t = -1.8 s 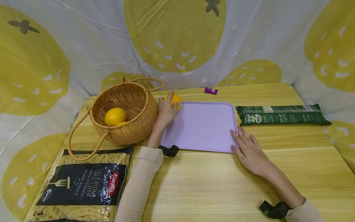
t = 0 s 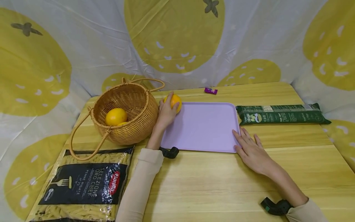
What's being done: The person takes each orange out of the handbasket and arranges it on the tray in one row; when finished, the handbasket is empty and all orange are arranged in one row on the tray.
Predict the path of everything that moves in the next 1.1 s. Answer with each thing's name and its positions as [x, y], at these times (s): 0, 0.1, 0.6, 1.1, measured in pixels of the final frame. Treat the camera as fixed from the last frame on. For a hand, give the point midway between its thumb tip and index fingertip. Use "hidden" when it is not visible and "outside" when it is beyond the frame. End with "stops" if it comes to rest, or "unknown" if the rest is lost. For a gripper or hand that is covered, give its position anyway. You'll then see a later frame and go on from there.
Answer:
left hand: [172, 97] [172, 96] [177, 91] [159, 67]

